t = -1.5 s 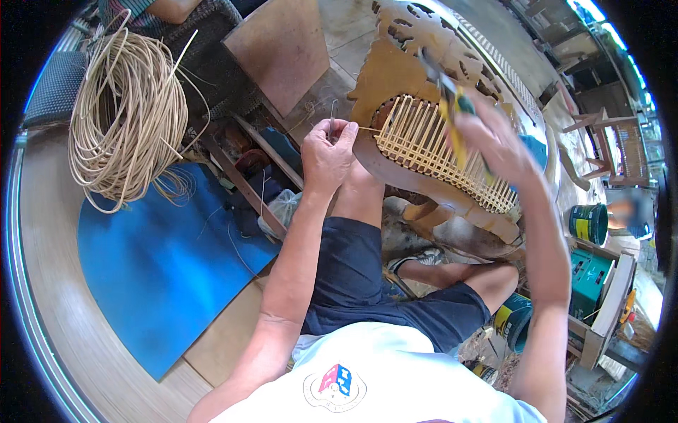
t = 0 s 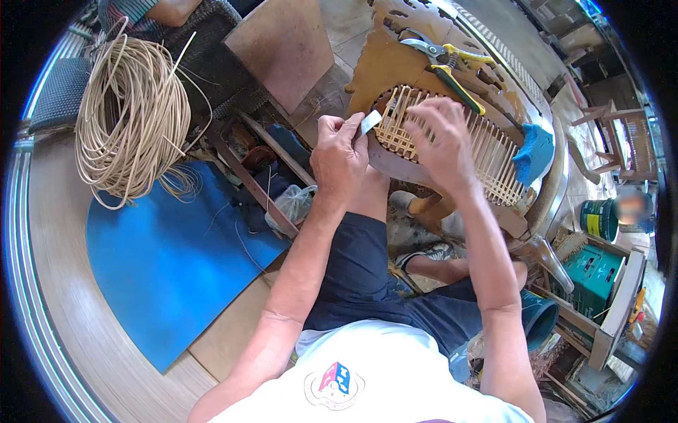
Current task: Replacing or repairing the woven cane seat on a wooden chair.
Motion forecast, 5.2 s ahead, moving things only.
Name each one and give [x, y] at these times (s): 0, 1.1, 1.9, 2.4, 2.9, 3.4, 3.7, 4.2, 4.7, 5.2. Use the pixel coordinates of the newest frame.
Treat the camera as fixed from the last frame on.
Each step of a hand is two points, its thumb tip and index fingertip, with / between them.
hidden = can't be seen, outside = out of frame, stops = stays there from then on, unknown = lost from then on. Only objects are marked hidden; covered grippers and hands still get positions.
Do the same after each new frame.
flat metal blade tool: [368, 124] [358, 121] [352, 132] [361, 133] [366, 127] [336, 116] [350, 109] [347, 108] [343, 110] [340, 113]
left hand: [359, 129]/[356, 115] [362, 123]/[357, 115] [351, 137]/[360, 146] [362, 134]/[363, 148] [367, 129]/[368, 137] [359, 116]/[354, 121] [371, 116]/[361, 116] [370, 115]/[351, 109] [365, 113]/[353, 108] [372, 119]/[358, 108]
right hand: [412, 122]/[414, 102] [376, 135]/[379, 121] [383, 126]/[385, 114] [382, 132]/[383, 116] [383, 129]/[383, 116] [380, 124]/[381, 118] [381, 124]/[383, 121] [381, 125]/[382, 118] [383, 119]/[386, 114] [446, 208]/[445, 209]

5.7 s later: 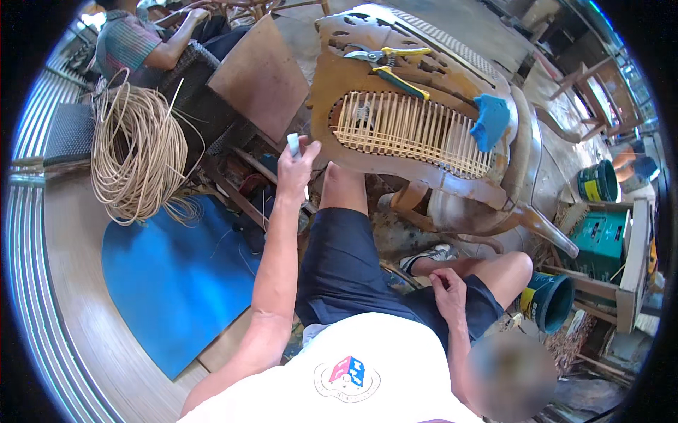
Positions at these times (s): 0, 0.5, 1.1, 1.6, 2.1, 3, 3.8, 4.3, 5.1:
flat metal blade tool: [295, 148] [292, 136] [296, 182] [305, 185] [300, 180] [304, 168] [389, 161] [442, 160] [436, 197]
carved wooden cane chair: [440, 135] [454, 153] [432, 142] [446, 145] [445, 152] [436, 147] stops
blue sponge: [490, 121] [490, 121] [490, 121] [490, 121] [490, 121] [500, 141] [498, 106] [484, 109] [484, 109]
left hand: [317, 143]/[311, 140] [310, 126]/[308, 132] [301, 127]/[306, 139] [303, 129]/[315, 142] [305, 133]/[314, 147] [315, 142]/[316, 153] [371, 152]/[361, 147] [438, 163]/[433, 156] [425, 193]/[432, 188]
right hand: [434, 278]/[435, 276] [463, 277]/[470, 270] [541, 243]/[522, 225] [536, 237]/[520, 216] [537, 242]/[523, 227] [492, 132]/[517, 121] [502, 126]/[507, 105] [465, 170]/[468, 166] [481, 193]/[489, 182]

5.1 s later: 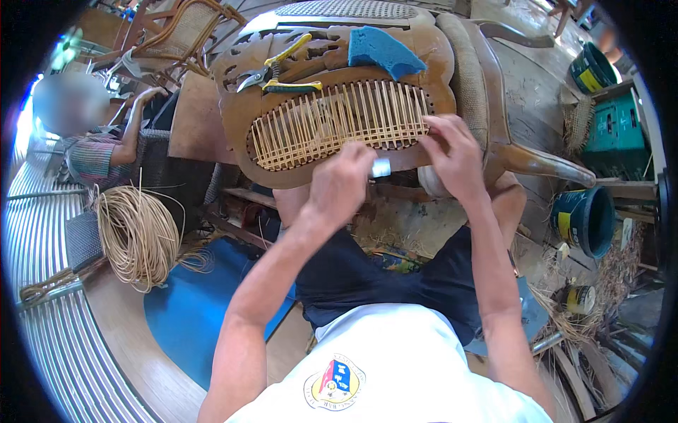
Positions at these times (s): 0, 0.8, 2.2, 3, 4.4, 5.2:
flat metal blade tool: [379, 167] [396, 158] [308, 172] [294, 164] [257, 162] [272, 154]
left hand: [366, 169]/[371, 160] [380, 154]/[387, 129] [297, 176]/[291, 150] [286, 172]/[286, 147] [258, 160]/[256, 155] [275, 153]/[273, 148]
right hand: [427, 140]/[430, 124] [414, 151]/[412, 124] [354, 164]/[352, 135] [313, 147]/[306, 140] [297, 164]/[287, 152] [391, 231]/[390, 227]

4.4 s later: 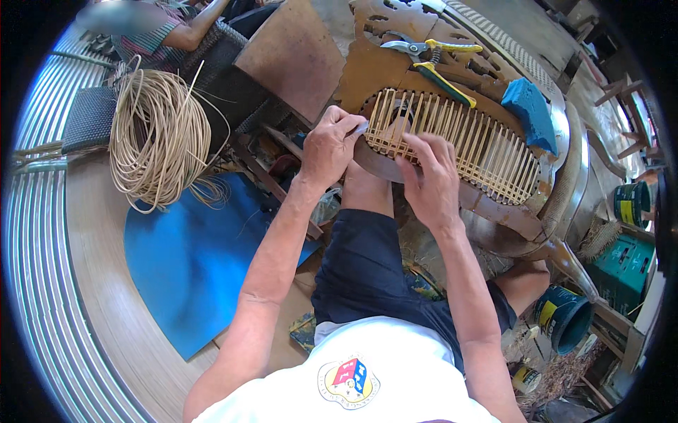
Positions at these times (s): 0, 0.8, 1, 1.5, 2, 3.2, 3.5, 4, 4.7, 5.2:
flat metal blade tool: [358, 129] [381, 132] [410, 144] [400, 143] [394, 146] [473, 173] [481, 154] [467, 279] [531, 286] [530, 350]
bundle of thin cane strips: [497, 329] [497, 329] [497, 329] [497, 329] [497, 329] [497, 329] [497, 329] [492, 326] [512, 342] [519, 377]
left hand: [361, 128]/[361, 121] [386, 133]/[385, 126] [416, 142]/[416, 137] [415, 145]/[415, 137] [413, 154]/[409, 153] [466, 168]/[473, 161] [488, 165]/[479, 159] [474, 286]/[463, 288] [534, 291]/[524, 296] [526, 362]/[525, 361]
right hand: [408, 161]/[408, 144] [431, 256]/[430, 251] [424, 259]/[422, 253] [415, 262]/[416, 257] [414, 262]/[413, 258] [418, 261]/[417, 259] [488, 305]/[482, 294] [475, 289]/[487, 290] [502, 308]/[502, 308] [505, 348]/[514, 348]

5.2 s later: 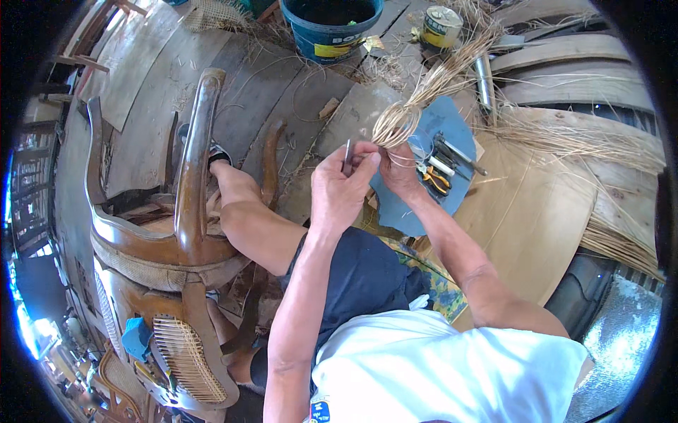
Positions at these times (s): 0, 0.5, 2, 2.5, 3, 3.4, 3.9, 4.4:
flat metal blade tool: [347, 158] [371, 155] [251, 376] [269, 411] outside outside [158, 349] [177, 349]
blue sponge: [137, 337] [137, 337] [137, 337] [137, 337] [137, 337] [141, 317] [190, 335] [182, 335]
bundle of thin cane strips: [422, 97] [423, 104] [406, 105] [360, 130] [347, 173] [324, 251] outside outside
long cane strip: hidden [381, 143] [304, 254] outside [229, 420] outside [123, 312] [122, 316]
left hand: [372, 154]/[372, 151] [383, 156]/[379, 147] [263, 370]/[264, 368] outside [271, 422]/[276, 418] outside [159, 343]/[173, 343] [174, 344]/[185, 339]
right hand: [376, 148]/[372, 134] [374, 154]/[368, 143] [345, 133]/[348, 121] [317, 141]/[320, 127] [134, 341]/[106, 335] [125, 320]/[124, 309] [162, 333]/[155, 317] [165, 341]/[159, 334]

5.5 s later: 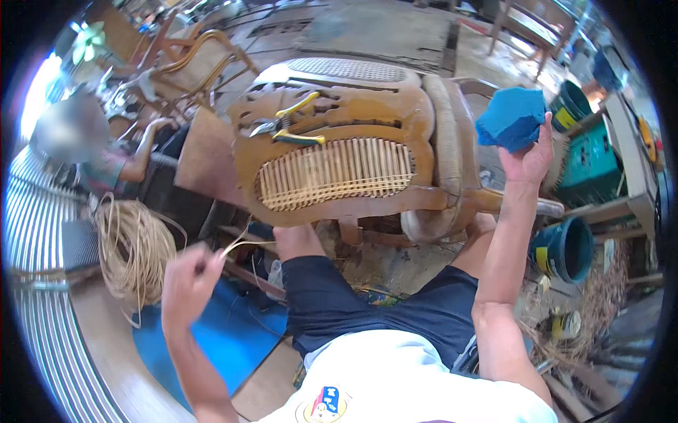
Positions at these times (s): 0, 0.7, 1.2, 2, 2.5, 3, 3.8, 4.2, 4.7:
flat metal blade tool: [199, 269] [162, 142] [232, 161] [352, 200] [162, 303] [209, 291] [294, 266] [223, 267] [211, 273]
blue sponge: [512, 118] [488, 123] [577, 172] [425, 164] [442, 79] [369, 108] [369, 108] [369, 108] hidden
long cane strip: [242, 241] [349, 97] [367, 131] [393, 185] [186, 239] [262, 291] [322, 271] [345, 254] [368, 289]
left hand: [219, 256]/[206, 272] [178, 109]/[186, 109] [85, 157]/[85, 158] [375, 195]/[370, 209] [174, 297]/[184, 304] [247, 301]/[253, 294] [287, 270]/[285, 265] [228, 258]/[233, 265] [226, 273]/[216, 263]
right hand: [548, 116]/[532, 103] [499, 126]/[495, 115] [578, 154]/[579, 149] [416, 141]/[420, 142] [427, 81]/[452, 66] [363, 160]/[367, 112] [362, 278]/[359, 269] [512, 253]/[514, 256] [510, 267]/[509, 264]

